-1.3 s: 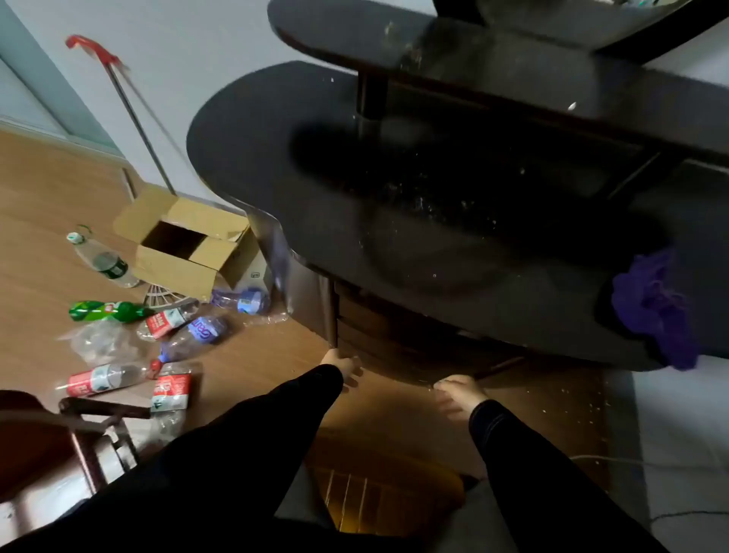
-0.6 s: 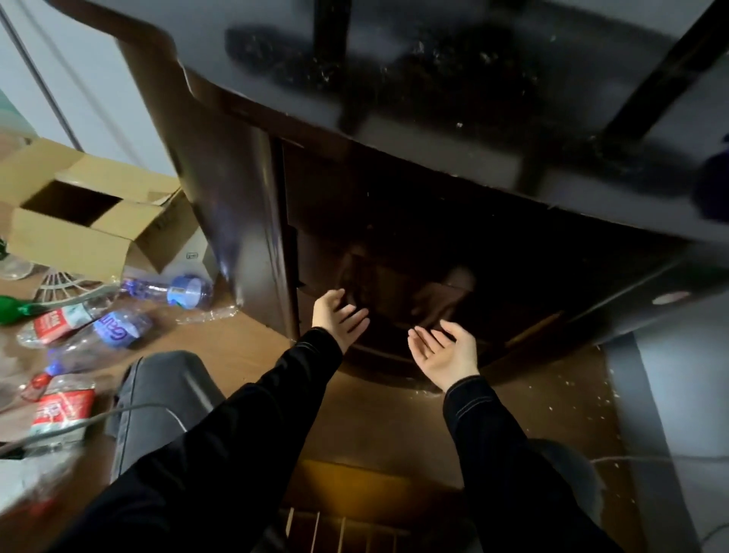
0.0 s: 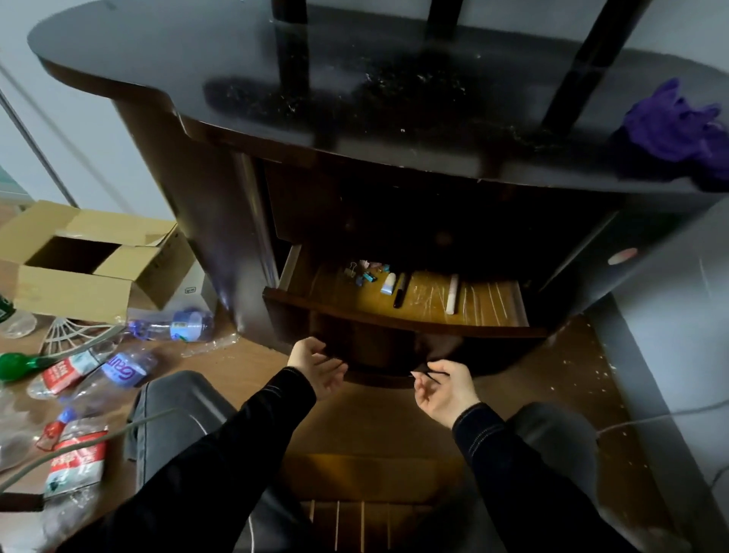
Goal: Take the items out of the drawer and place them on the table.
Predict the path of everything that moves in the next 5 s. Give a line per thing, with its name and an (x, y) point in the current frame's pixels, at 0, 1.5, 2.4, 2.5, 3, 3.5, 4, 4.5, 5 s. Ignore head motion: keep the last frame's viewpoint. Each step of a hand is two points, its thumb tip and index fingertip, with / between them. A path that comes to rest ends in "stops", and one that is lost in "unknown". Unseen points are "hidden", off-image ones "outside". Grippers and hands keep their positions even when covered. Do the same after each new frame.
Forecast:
wooden drawer: (399, 308) (409, 393) (414, 361) stops
cream highlighter pen: (452, 294) (452, 294) (452, 294) (452, 294) (410, 335) (377, 329) (381, 319) (375, 208) (324, 34)
mint green pen: hidden (471, 297) (471, 297) (471, 297) (471, 297) (469, 288) (445, 300) (512, 223) (438, 53)
left hand: (328, 349)/(334, 357) (376, 446)/(350, 428) (394, 333)/(392, 341) (396, 331)/(394, 341) (415, 311)/(422, 324) (399, 314)/(394, 316) (396, 302)/(398, 312) (397, 213)/(399, 191) (319, 43)/(315, 25)
right hand: (426, 369)/(415, 374) (426, 448)/(427, 431) (457, 356)/(473, 326) (460, 354)/(472, 321) (408, 318)/(417, 294) (457, 311)/(463, 295) (457, 307)/(457, 307) (559, 213)/(556, 220) (451, 58)/(455, 50)

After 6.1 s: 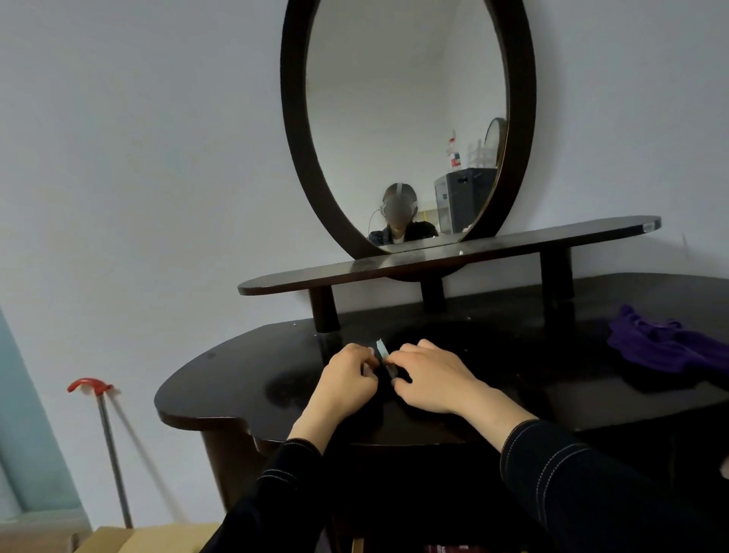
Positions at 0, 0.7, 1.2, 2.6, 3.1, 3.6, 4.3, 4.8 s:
pale pink highlighter pen: hidden hidden hidden outside outside outside (478, 520) (405, 328)
black and silver stapler with black pen: outside outside outside outside outside outside outside (476, 348)
left hand: (365, 366)/(378, 367) (347, 373)/(352, 375) outside outside outside outside (501, 545)/outside (397, 347)/(395, 350)
right hand: (391, 376)/(383, 362) (459, 377)/(445, 378) outside outside outside/(534, 550) outside (604, 528)/(601, 532) (470, 357)/(490, 344)

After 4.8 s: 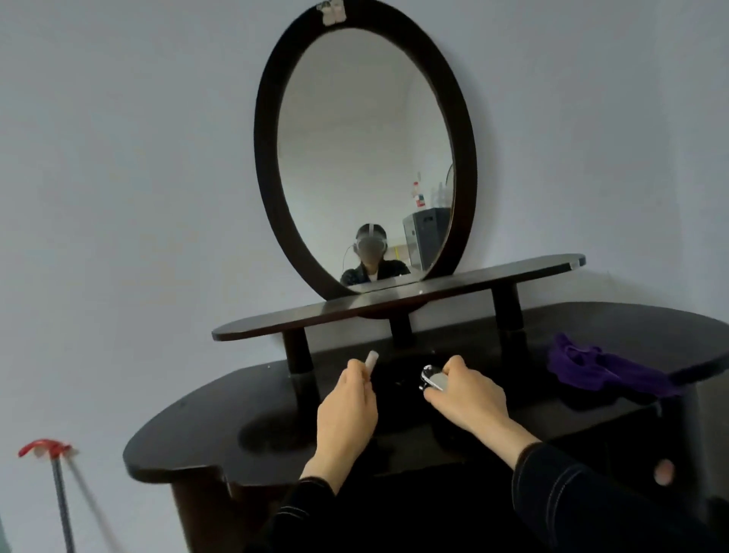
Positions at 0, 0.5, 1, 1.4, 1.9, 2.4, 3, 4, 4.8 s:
pale pink highlighter pen: (370, 364) (369, 382) (368, 398) stops
black and silver stapler with black pen: (434, 379) (408, 386) (404, 391) (384, 388) stops
left hand: (364, 381)/(362, 384) (387, 396)/(379, 381) (355, 388)/(351, 381) (351, 395)/(356, 391) (372, 440)/(377, 430) outside outside outside outside
right hand: (429, 387)/(446, 374) (408, 405)/(406, 374) (405, 401)/(399, 386) (396, 411)/(390, 369) (453, 463)/(442, 432) outside outside outside outside

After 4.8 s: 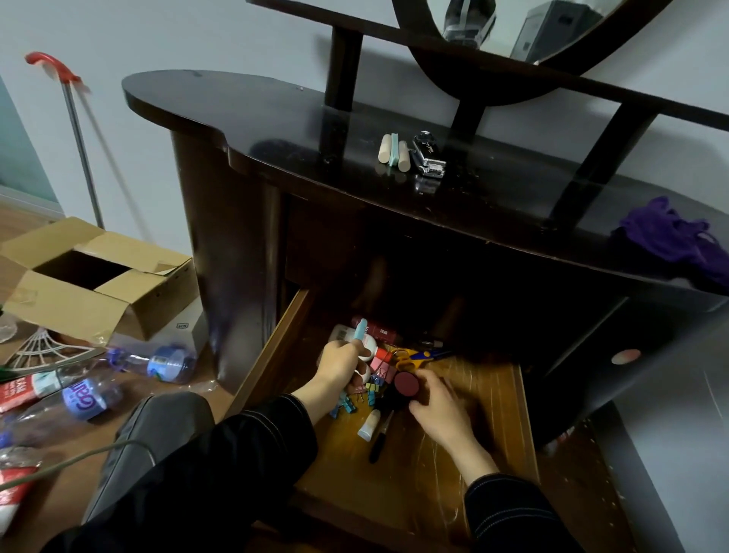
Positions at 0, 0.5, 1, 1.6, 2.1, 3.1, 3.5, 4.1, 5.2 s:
light blue pen: (359, 334) (366, 337) (334, 333) (368, 129) (479, 118) (450, 167) stops
black jar with pink lid: (406, 385) (425, 383) (446, 273) (412, 167) (438, 128) (411, 172) stops
black makeup brush: (382, 433) (382, 433) (382, 433) (382, 433) (382, 433) (382, 433) (382, 433) (382, 433) (390, 391)
small cosmetic tube with black cap: (369, 425) (369, 425) (369, 425) (369, 425) (369, 425) (369, 425) (369, 425) (369, 425) (422, 394)
left hand: (358, 351)/(361, 354) (364, 353)/(370, 360) (330, 329)/(347, 336) (369, 84)/(385, 101) (464, 111)/(450, 101) (404, 191)/(401, 160) (361, 382)/(368, 347) (359, 412)/(360, 409) (383, 402)/(378, 409)
right hand: (412, 399)/(413, 370) (409, 389)/(419, 368) (422, 295)/(433, 242) (420, 150)/(428, 149) (478, 151)/(459, 168) (480, 201)/(469, 210) (421, 377)/(418, 368) (378, 413)/(400, 382) (433, 370)/(428, 375)

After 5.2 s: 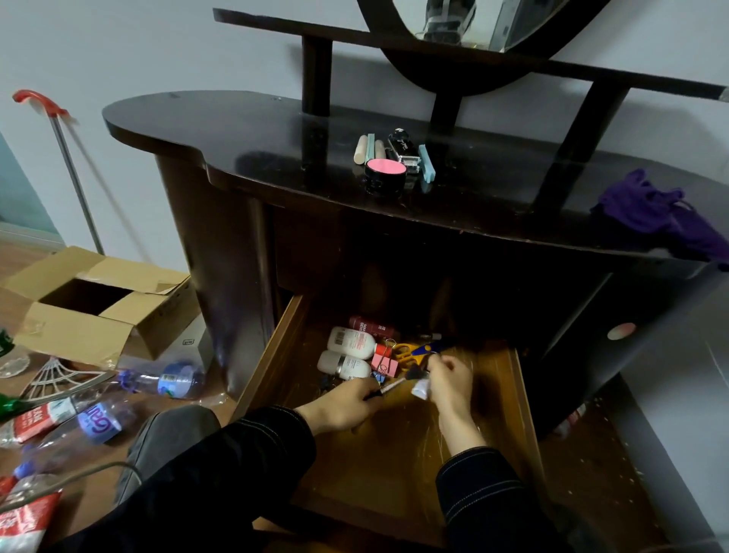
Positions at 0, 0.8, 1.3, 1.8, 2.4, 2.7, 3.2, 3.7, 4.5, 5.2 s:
black makeup brush: (390, 387) (389, 271) (473, 149) (455, 182) (446, 181) stops
small cosmetic tube with black cap: (421, 387) (510, 183) (507, 184) (477, 189) (467, 184) stops
yellow and blue scissors: (411, 352) (411, 352) (411, 352) (411, 352) (411, 352) (411, 352) (411, 352) (414, 351) (375, 380) (345, 362)
left hand: (383, 398)/(380, 405) (384, 303)/(386, 322) (458, 158)/(456, 141) (463, 196)/(471, 189) (420, 250)/(427, 214) (393, 325)/(407, 302) (365, 376)/(364, 385) (359, 374)/(359, 382) (380, 374)/(383, 373) (343, 351)/(340, 347)
right hand: (431, 362)/(427, 368) (506, 189)/(514, 168) (487, 189)/(500, 169) (477, 195)/(466, 175) (513, 212)/(504, 215) (499, 295)/(510, 256) (419, 362)/(420, 356) (407, 367)/(408, 362) (386, 401)/(388, 398) (402, 340)/(405, 335)

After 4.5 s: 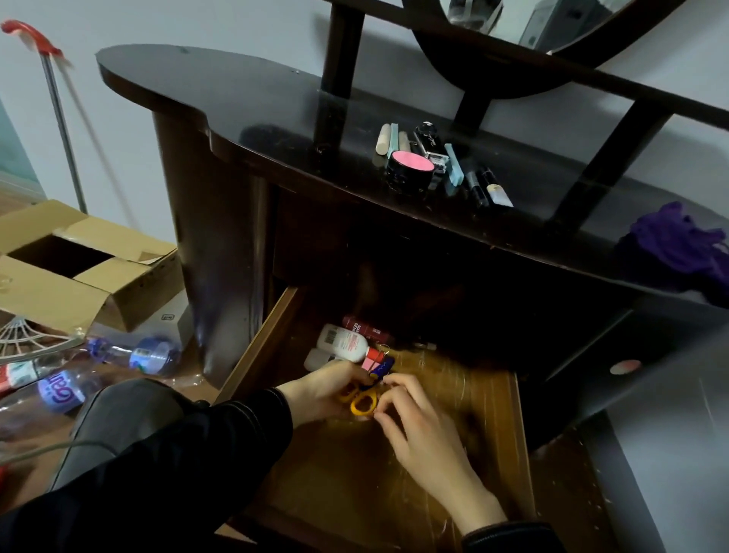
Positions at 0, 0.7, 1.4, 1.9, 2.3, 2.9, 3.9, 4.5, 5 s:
yellow and blue scissors: (367, 390) (338, 367) (339, 380) (384, 307) (463, 176) (499, 146) (514, 194) stops
dark red spray bottle: (367, 331) (368, 331) (426, 370) (483, 316) (605, 181) (574, 158) (597, 165) stops
left hand: (372, 383)/(375, 382) (335, 353)/(333, 348) (350, 370)/(343, 368) (423, 309)/(419, 303) (481, 153)/(498, 114) (502, 133)/(534, 132) (529, 198)/(525, 197) (517, 220)/(518, 222) (329, 366)/(327, 356)
right hand: (377, 414)/(379, 412) (396, 346)/(399, 341) (463, 374)/(462, 361) (560, 260)/(558, 241) (690, 70)/(692, 62) (528, 178)/(577, 151) (566, 189)/(580, 190) (583, 253)/(574, 243) (400, 387)/(395, 377)

